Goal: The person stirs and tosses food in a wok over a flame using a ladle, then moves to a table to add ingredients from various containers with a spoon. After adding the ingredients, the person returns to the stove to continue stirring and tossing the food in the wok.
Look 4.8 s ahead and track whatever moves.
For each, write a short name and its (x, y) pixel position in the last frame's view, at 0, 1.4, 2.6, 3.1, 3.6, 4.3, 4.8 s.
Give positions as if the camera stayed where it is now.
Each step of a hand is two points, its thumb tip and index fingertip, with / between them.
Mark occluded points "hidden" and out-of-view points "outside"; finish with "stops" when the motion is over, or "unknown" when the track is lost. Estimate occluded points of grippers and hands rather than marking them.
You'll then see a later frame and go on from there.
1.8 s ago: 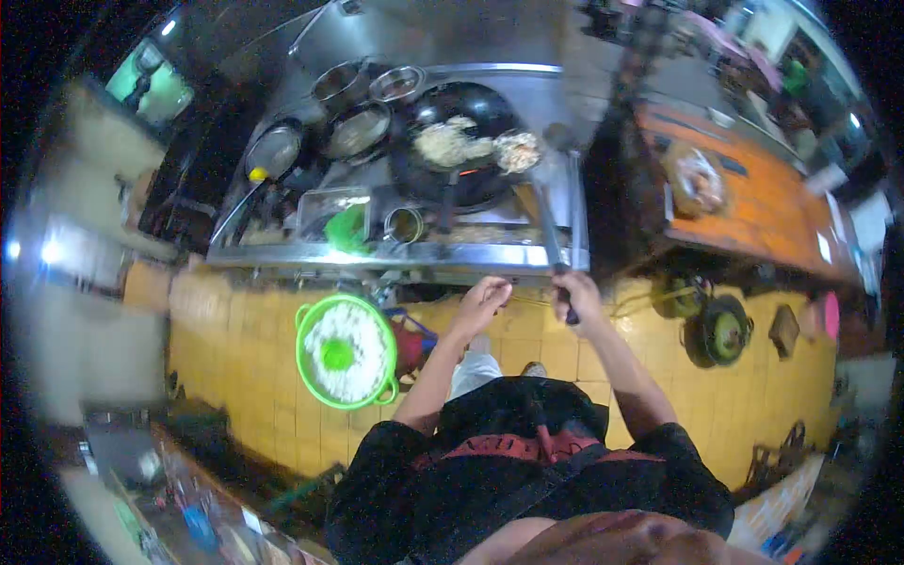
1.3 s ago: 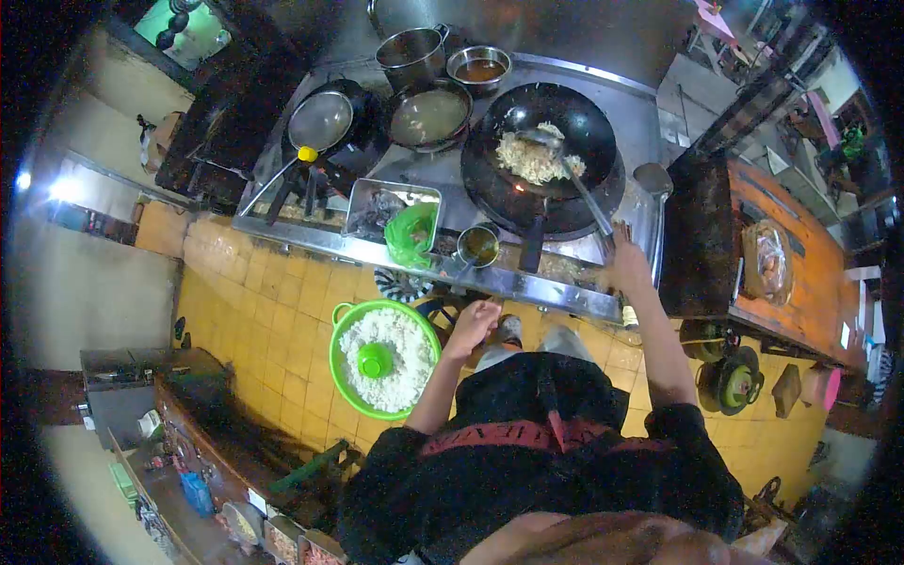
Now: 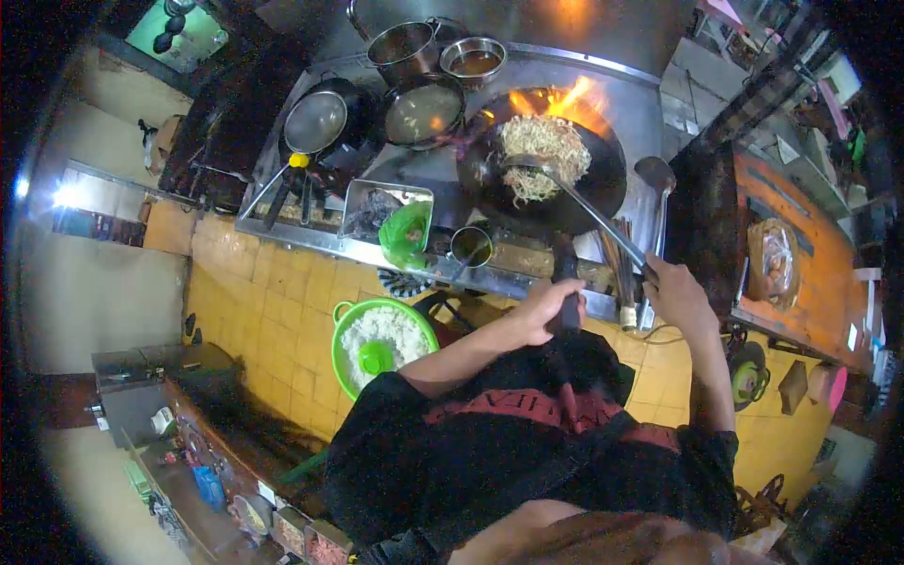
long-handled metal ladle: (576, 198) (569, 196) (564, 171) (562, 189) (570, 200) (590, 161) (559, 175)
black wok with handle: (551, 172) (544, 161) (542, 137) (539, 161) (541, 169) (540, 137) (537, 140)
left hand: (573, 270)/(574, 281) (563, 259)/(566, 271) (544, 232)/(542, 236) (567, 226)/(566, 235) (572, 257)/(572, 271) (544, 235)/(536, 231) (555, 227)/(554, 233)
right hand: (650, 283)/(651, 256) (660, 277)/(647, 243) (604, 245)/(608, 225) (637, 258)/(627, 227) (646, 286)/(641, 252) (629, 216)/(630, 205) (611, 221)/(613, 208)

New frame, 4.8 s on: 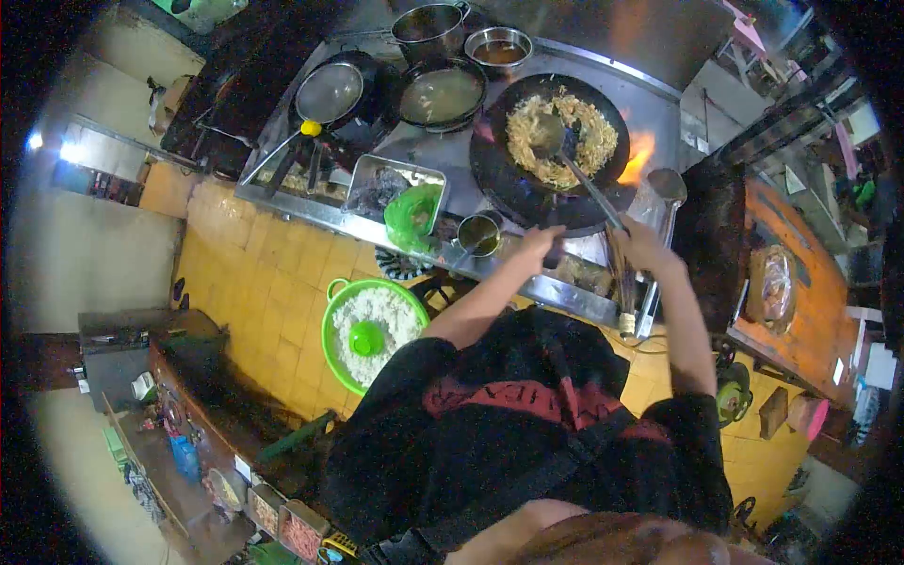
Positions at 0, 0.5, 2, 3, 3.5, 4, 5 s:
long-handled metal ladle: (579, 174) (588, 199) (584, 193) (595, 180) (605, 158) (588, 200) (590, 156)
black wok with handle: (555, 137) (567, 173) (558, 170) (560, 135) (559, 134) (563, 151) (562, 132)
left hand: (568, 225)/(566, 232) (589, 275)/(586, 286) (584, 228)/(584, 242) (552, 227)/(547, 227) (558, 225)/(554, 232) (571, 249)/(570, 261) (552, 230)/(548, 231)
right hand: (626, 227)/(628, 214) (666, 295)/(654, 262) (664, 269)/(656, 241) (632, 228)/(636, 224) (630, 213)/(636, 203) (668, 281)/(656, 249) (615, 208)/(620, 210)

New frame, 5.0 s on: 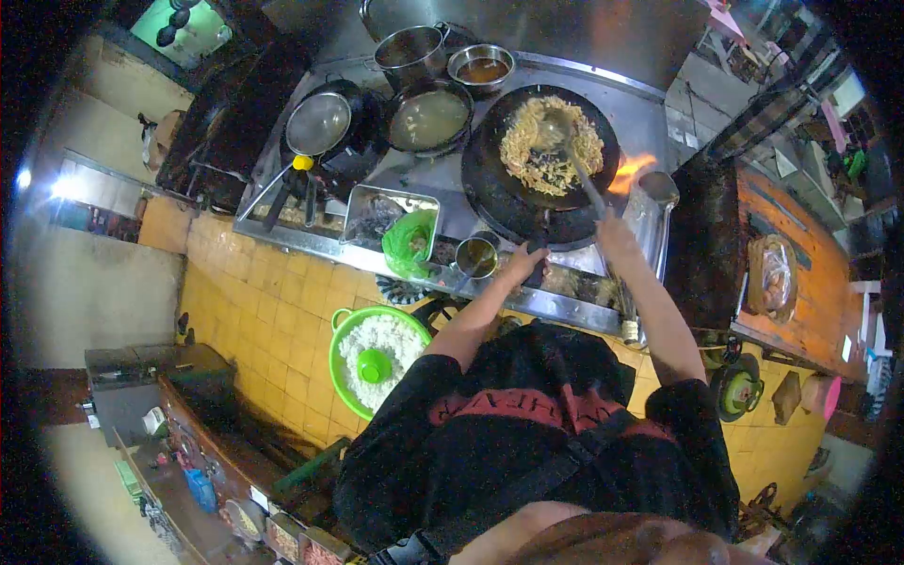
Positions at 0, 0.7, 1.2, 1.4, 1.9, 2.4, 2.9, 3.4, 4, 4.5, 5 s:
long-handled metal ladle: (579, 169) (581, 217) (601, 194) (613, 183) (622, 185) (581, 190) (568, 192) (576, 212) (575, 193) (572, 196) (579, 214)
black wok with handle: (549, 147) (549, 166) (552, 181) (547, 168) (550, 150) (548, 148) (546, 155) (553, 197) (547, 157) (541, 184) (552, 185)
left hand: (548, 246)/(544, 247) (559, 243)/(559, 254) (563, 282)/(562, 293) (557, 268)/(557, 276) (552, 244)/(549, 248) (552, 244)/(548, 246) (561, 239)/(564, 247) (585, 292)/(584, 304) (549, 250)/(547, 251) (584, 240)/(588, 257) (577, 269)/(576, 284)
right hand: (608, 219)/(614, 220) (665, 285)/(653, 258) (662, 279)/(654, 246) (668, 287)/(668, 251) (620, 266)/(635, 240) (607, 246)/(611, 222) (616, 243)/(614, 222) (659, 296)/(642, 263) (606, 251)/(611, 241) (642, 257)/(634, 230) (653, 299)/(639, 267)

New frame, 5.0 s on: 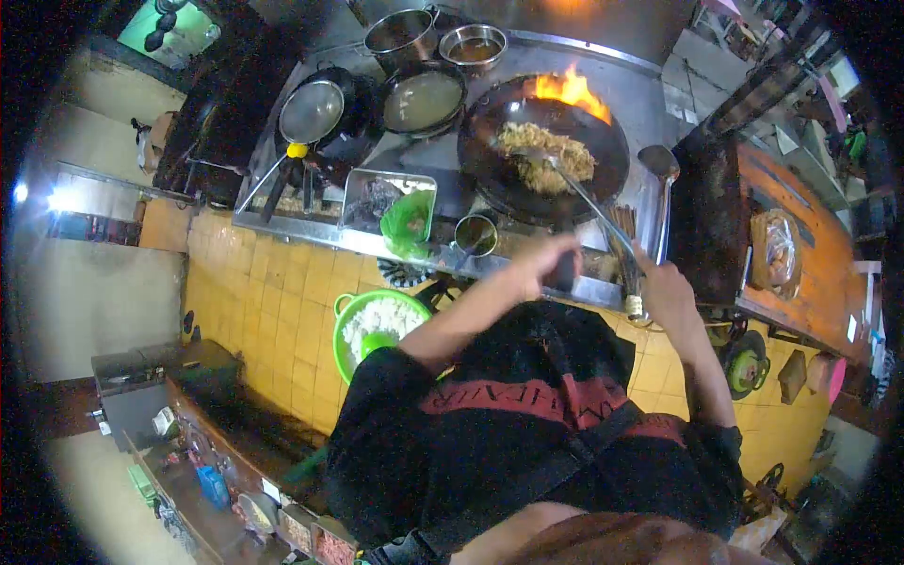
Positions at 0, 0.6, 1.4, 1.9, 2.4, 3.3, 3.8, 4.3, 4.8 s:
long-handled metal ladle: (576, 186) (583, 162) (576, 183) (607, 149) (590, 139) (568, 154) (557, 164) (573, 183) (583, 160)
black wok with handle: (548, 158) (544, 124) (552, 163) (547, 139) (550, 122) (539, 122) (535, 129) (545, 162) (543, 139)
left hand: (577, 242)/(576, 257) (548, 216)/(545, 218) (584, 264)/(583, 277) (560, 242)/(557, 248) (553, 220)/(550, 222) (551, 220)/(549, 223) (562, 209)/(565, 219) (580, 263)/(579, 277) (553, 236)/(552, 245)
right hand: (656, 272)/(640, 239) (625, 202)/(627, 193) (657, 270)/(640, 237) (667, 251)/(666, 218) (624, 216)/(629, 196) (601, 220)/(604, 201) (612, 220)/(614, 214) (657, 274)/(645, 236) (628, 228)/(633, 212)

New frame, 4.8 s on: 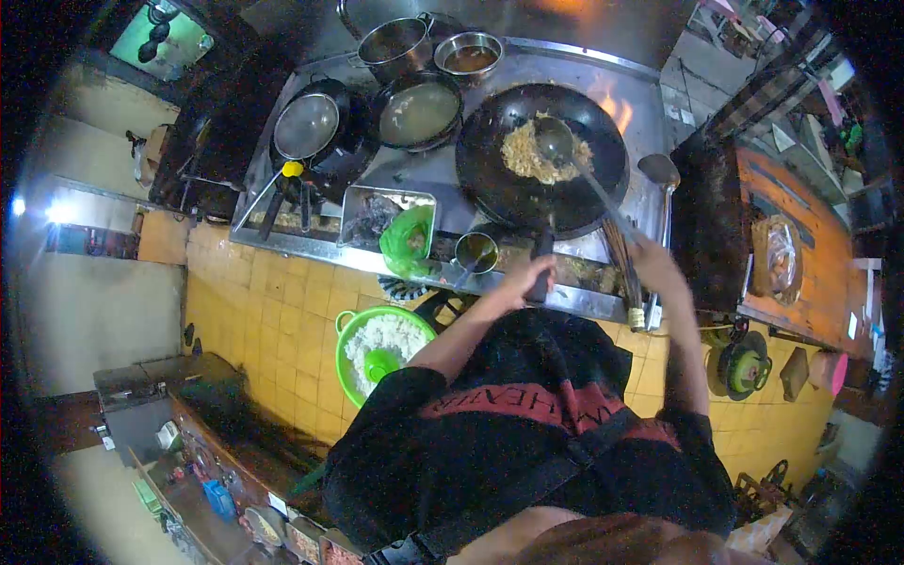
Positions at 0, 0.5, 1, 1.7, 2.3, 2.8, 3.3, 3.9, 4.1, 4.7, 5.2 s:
long-handled metal ladle: (585, 175) (566, 183) (569, 196) (592, 168) (560, 171) (569, 203) (606, 171) (611, 184) (565, 172) (567, 195) (578, 214)
black wok with handle: (544, 155) (538, 146) (546, 182) (544, 134) (541, 136) (542, 172) (541, 164) (538, 138) (539, 139) (541, 183) (545, 164)
left hand: (555, 255)/(554, 264) (557, 230)/(557, 238) (577, 274)/(579, 292) (545, 236)/(541, 234) (555, 229)/(556, 239) (568, 272)/(569, 286) (560, 271)/(558, 284) (547, 235)/(544, 236) (546, 236)/(544, 239) (583, 238)/(582, 255) (560, 242)/(558, 255)
right hand: (631, 245)/(635, 227) (616, 230)/(618, 219) (653, 288)/(641, 251) (634, 216)/(638, 209) (613, 223)/(613, 206) (661, 287)/(644, 251) (668, 278)/(667, 242) (607, 259)/(617, 232) (604, 247)/(607, 223) (657, 271)/(648, 241) (639, 297)/(640, 263)

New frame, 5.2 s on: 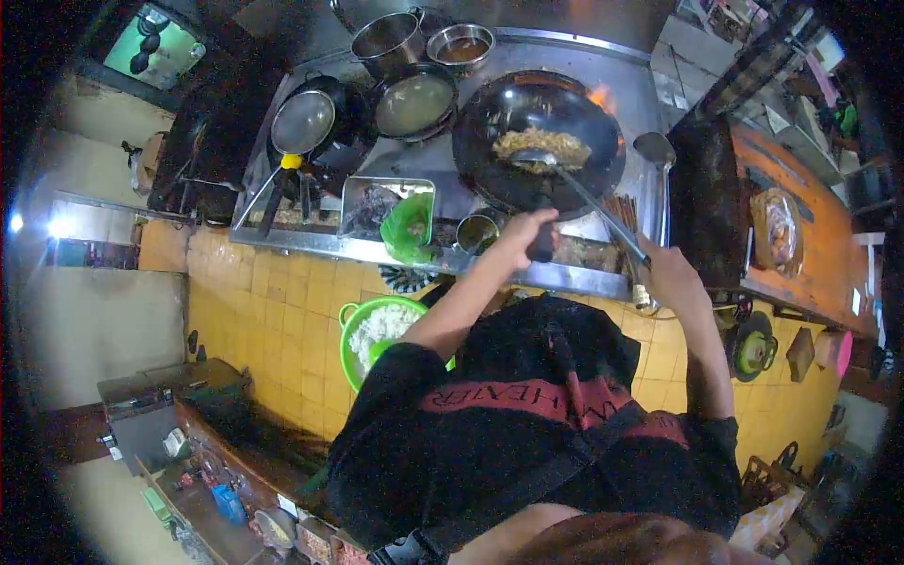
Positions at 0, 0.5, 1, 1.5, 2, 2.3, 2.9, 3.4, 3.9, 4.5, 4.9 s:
long-handled metal ladle: (576, 186) (582, 175) (575, 179) (577, 187) (579, 180) (577, 191) (571, 176) (578, 187) (579, 170) (574, 161) (566, 165)
black wok with handle: (541, 140) (544, 148) (547, 157) (545, 144) (547, 146) (545, 139) (548, 154) (548, 144) (543, 140) (537, 118) (533, 114)
left hand: (560, 216)/(559, 229) (568, 243)/(567, 254) (578, 254)/(578, 270) (562, 226)/(562, 245) (563, 228)/(561, 244) (559, 222)/(560, 234) (580, 260)/(580, 272) (565, 230)/(565, 243) (563, 238)/(562, 252) (549, 212)/(544, 213) (534, 247)/(528, 252)
right hand: (643, 266)/(641, 232) (642, 263)/(641, 233) (639, 261)/(634, 237) (641, 263)/(637, 240) (630, 260)/(628, 240) (639, 259)/(635, 240) (634, 253)/(631, 238) (642, 255)/(637, 242) (643, 251)/(637, 226) (611, 235)/(612, 209) (588, 234)/(594, 222)

